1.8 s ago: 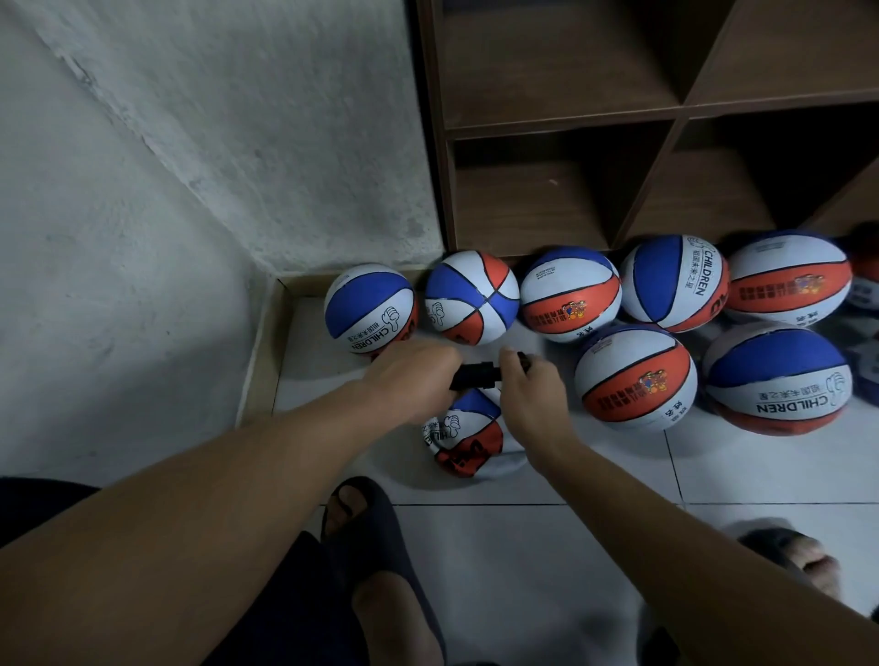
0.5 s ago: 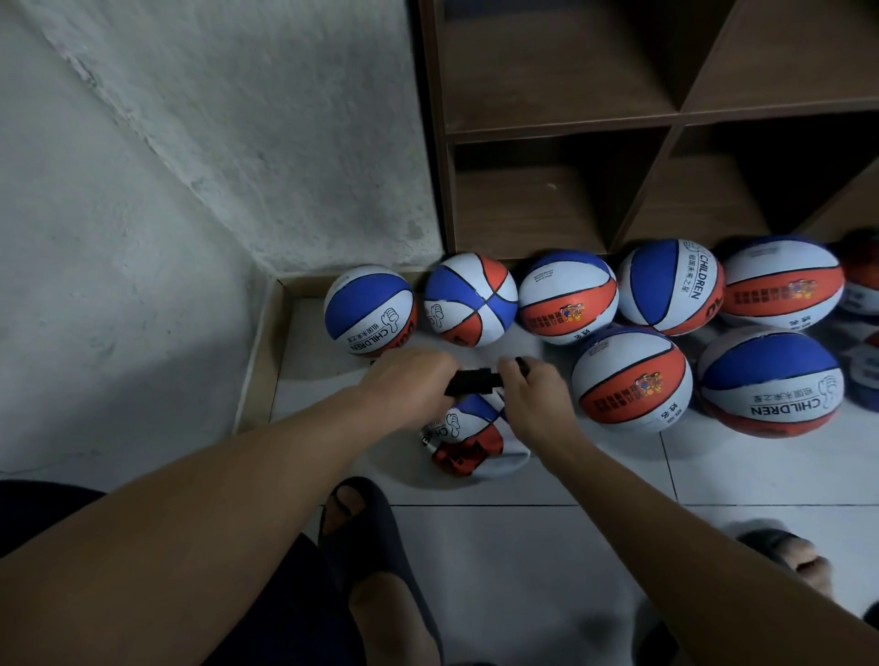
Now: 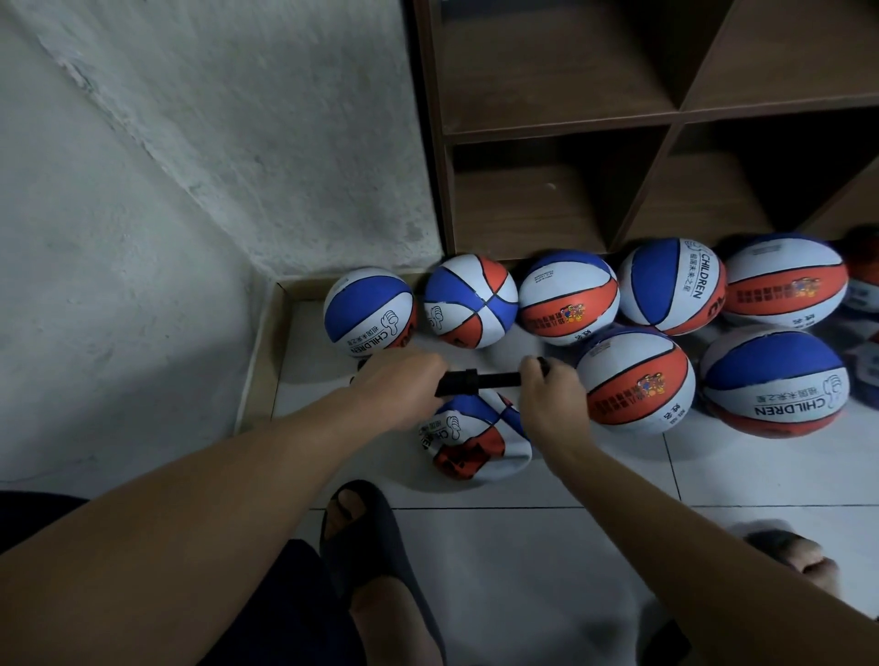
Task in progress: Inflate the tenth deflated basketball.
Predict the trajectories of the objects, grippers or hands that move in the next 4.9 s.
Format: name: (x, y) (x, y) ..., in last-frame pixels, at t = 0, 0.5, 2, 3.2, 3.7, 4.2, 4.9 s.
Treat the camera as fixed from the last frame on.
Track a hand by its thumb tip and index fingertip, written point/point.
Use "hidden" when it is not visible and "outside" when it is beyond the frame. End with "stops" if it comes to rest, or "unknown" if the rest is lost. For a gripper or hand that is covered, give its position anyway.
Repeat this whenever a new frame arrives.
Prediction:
black hand pump: (461, 382) (467, 383) (472, 372) (466, 372) (469, 371) (467, 367) (459, 359)
left hand: (444, 387)/(429, 390) (451, 392)/(443, 388) (452, 379)/(436, 385) (448, 377)/(438, 380) (454, 374)/(449, 380) (447, 376)/(439, 378) (445, 368)/(440, 373)
right hand: (530, 365)/(529, 390) (501, 364)/(500, 394) (552, 348)/(556, 373) (518, 357)/(523, 386) (512, 353)/(515, 382) (538, 343)/(539, 372) (531, 325)/(526, 350)

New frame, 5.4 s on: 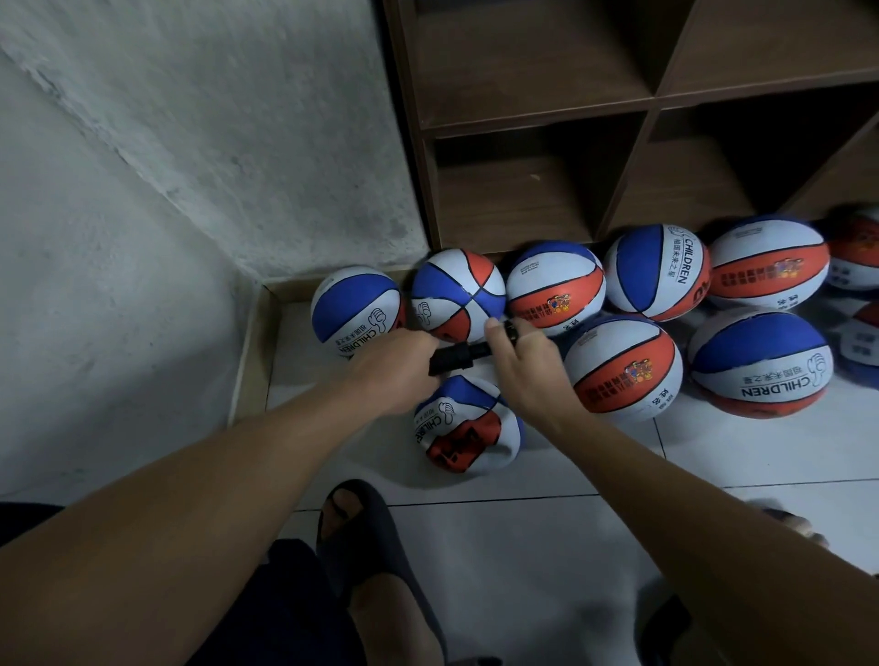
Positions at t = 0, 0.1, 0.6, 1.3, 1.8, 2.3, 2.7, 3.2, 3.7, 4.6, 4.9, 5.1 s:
black hand pump: (453, 357) (455, 361) (442, 353) (451, 368) (444, 351) (454, 359) (445, 352) (459, 377) (450, 360) (457, 375) (439, 362) (448, 366)
left hand: (439, 369)/(429, 375) (441, 372)/(436, 376) (422, 362)/(412, 372) (442, 374)/(436, 385) (432, 361)/(418, 369) (452, 368)/(446, 371) (431, 361)/(421, 372) (447, 385)/(434, 390) (431, 367)/(411, 376) (438, 381)/(426, 386) (412, 366)/(398, 376) (429, 372)/(411, 379)
right hand: (493, 318)/(497, 352) (481, 326)/(489, 365) (547, 313)/(535, 332) (478, 336)/(486, 370) (553, 303)/(556, 337) (481, 325)/(490, 358) (553, 309)/(544, 330) (493, 353)/(495, 384) (520, 330)/(518, 360) (490, 352)/(492, 384) (551, 336)/(546, 357) (533, 343)/(527, 363)

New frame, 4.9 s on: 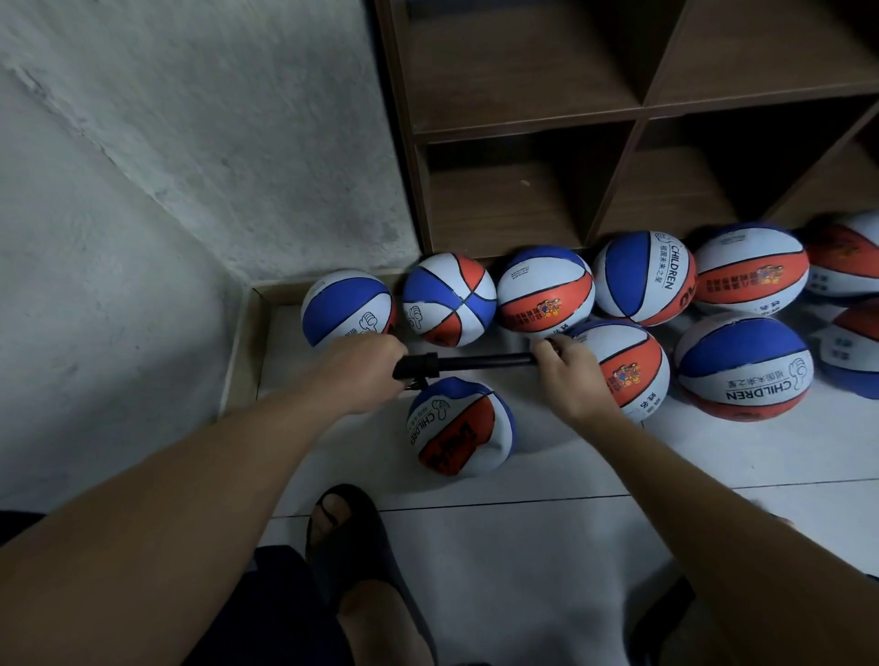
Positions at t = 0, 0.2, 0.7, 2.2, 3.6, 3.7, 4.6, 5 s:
black hand pump: (430, 365) (439, 370) (442, 386) (432, 365) (445, 374) (447, 382) (454, 375) (459, 381)
left hand: (403, 369)/(389, 380) (421, 375)/(403, 382) (429, 392)/(420, 392) (408, 373)/(392, 384) (424, 384)/(415, 384) (426, 391)/(417, 390) (434, 385)/(423, 383) (439, 386)/(434, 385)
right hand: (541, 340)/(536, 361) (524, 347)/(517, 367) (472, 363)/(472, 386) (541, 338)/(536, 356) (486, 349)/(486, 379) (475, 355)/(476, 386) (520, 355)/(521, 379) (492, 359)/(495, 388)

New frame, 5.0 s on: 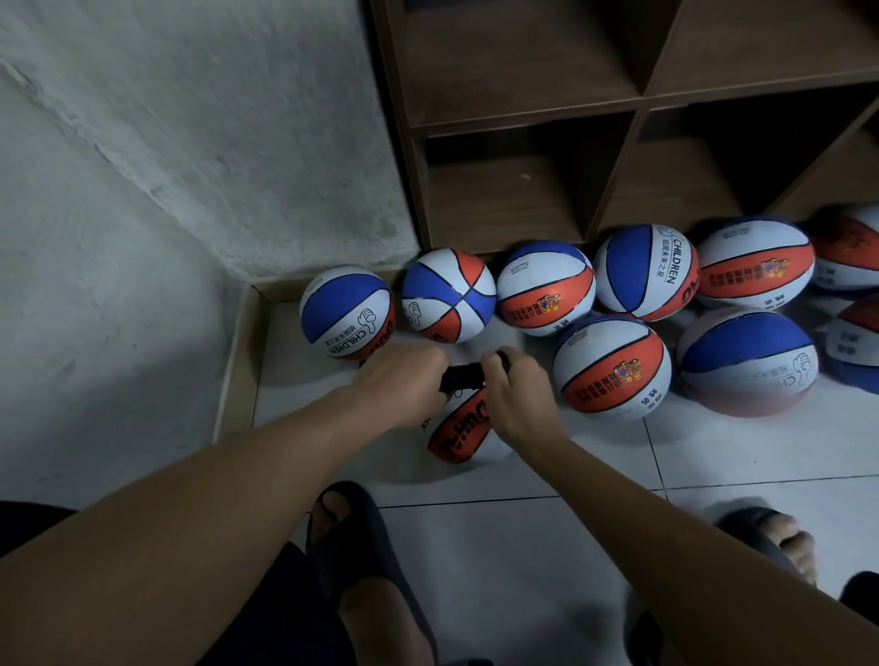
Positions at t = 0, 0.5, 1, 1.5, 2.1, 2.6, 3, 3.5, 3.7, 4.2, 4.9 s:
black hand pump: (457, 378) (441, 369) (450, 383) (431, 361) (449, 373) (436, 361) (447, 380) (438, 364) (438, 366) (447, 393) (442, 369)
left hand: (437, 383)/(432, 382) (416, 377)/(403, 386) (430, 388)/(422, 393) (414, 369)/(398, 378) (444, 380)/(439, 378) (420, 371)/(407, 379) (432, 383)/(431, 386) (423, 372)/(410, 379) (423, 374)/(407, 384) (431, 398)/(425, 392) (424, 378)/(416, 384)
right hand: (490, 356)/(493, 384) (547, 343)/(549, 368) (477, 354)/(475, 396) (542, 326)/(550, 358) (481, 347)/(483, 382) (547, 329)/(553, 351) (483, 351)/(480, 389) (517, 334)/(518, 365) (542, 331)/(541, 358) (479, 370)/(483, 411) (519, 340)/(523, 371)

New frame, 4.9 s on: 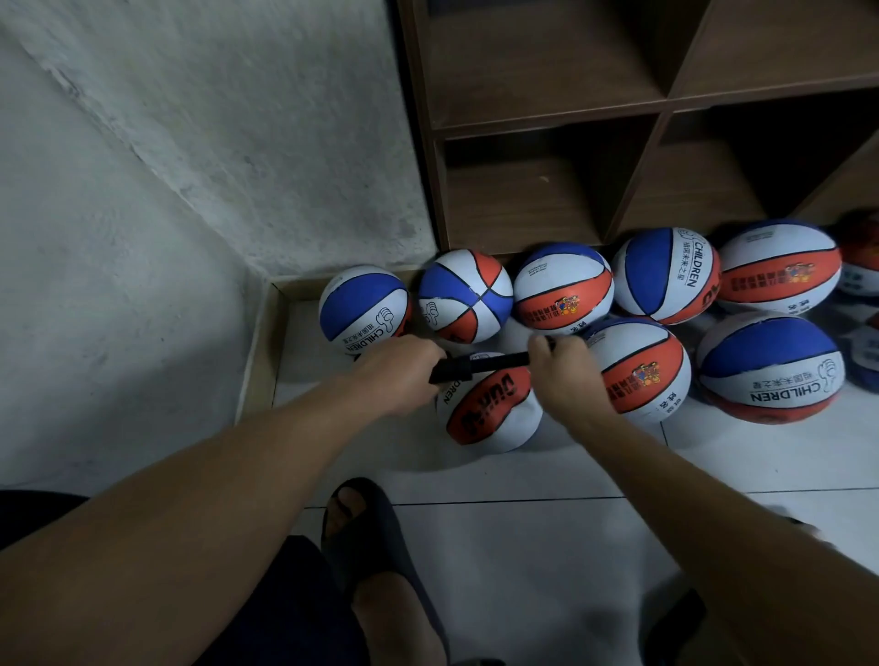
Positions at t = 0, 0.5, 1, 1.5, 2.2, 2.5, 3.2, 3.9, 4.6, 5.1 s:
black hand pump: (460, 368) (464, 385) (459, 367) (464, 382) (457, 375) (465, 394) (455, 373) (464, 378) (468, 389) (456, 372)
left hand: (442, 377)/(435, 382) (451, 391)/(443, 391) (441, 378)/(427, 387) (449, 394)/(444, 391) (439, 394)/(424, 398) (452, 406)/(443, 403) (441, 394)/(422, 397) (452, 397)/(436, 399) (457, 399)/(442, 399) (437, 393)/(417, 397)
right hand: (538, 341)/(541, 372) (493, 358)/(503, 396) (562, 325)/(567, 357) (493, 352)/(506, 391) (534, 344)/(544, 375) (491, 362)/(502, 405) (551, 332)/(560, 364) (510, 355)/(520, 385) (503, 367)/(507, 400) (564, 334)/(567, 362)

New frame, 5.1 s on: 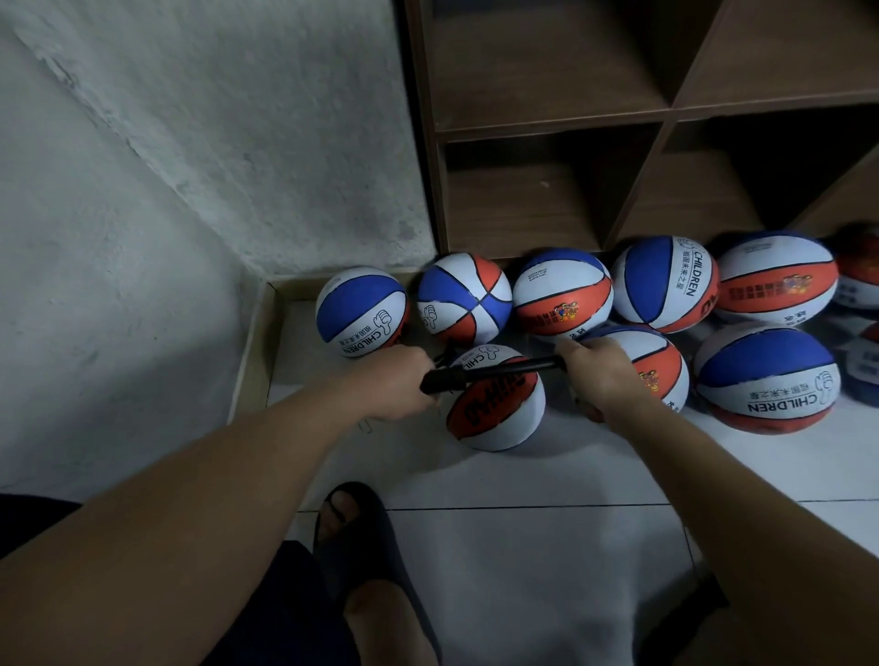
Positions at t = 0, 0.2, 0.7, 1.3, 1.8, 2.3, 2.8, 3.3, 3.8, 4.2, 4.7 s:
black hand pump: (455, 378) (459, 381) (466, 392) (462, 384) (462, 398) (466, 377) (467, 386) (462, 371) (466, 391) (455, 369) (459, 374)
left hand: (435, 398)/(414, 402) (440, 400)/(422, 403) (442, 403)/(438, 402) (436, 393)/(426, 399) (443, 408)/(436, 410) (438, 388)/(429, 394) (445, 400)/(439, 397) (447, 390)/(428, 396) (444, 402)/(438, 402) (429, 385)/(419, 392) (436, 386)/(433, 388)
right hand: (564, 341)/(566, 369) (549, 347)/(551, 379) (503, 371)/(510, 398) (537, 351)/(543, 391) (489, 363)/(487, 399) (566, 345)/(565, 372) (497, 349)/(504, 392) (572, 325)/(586, 356) (497, 358)/(500, 400) (562, 331)/(573, 361) (512, 348)/(519, 384)

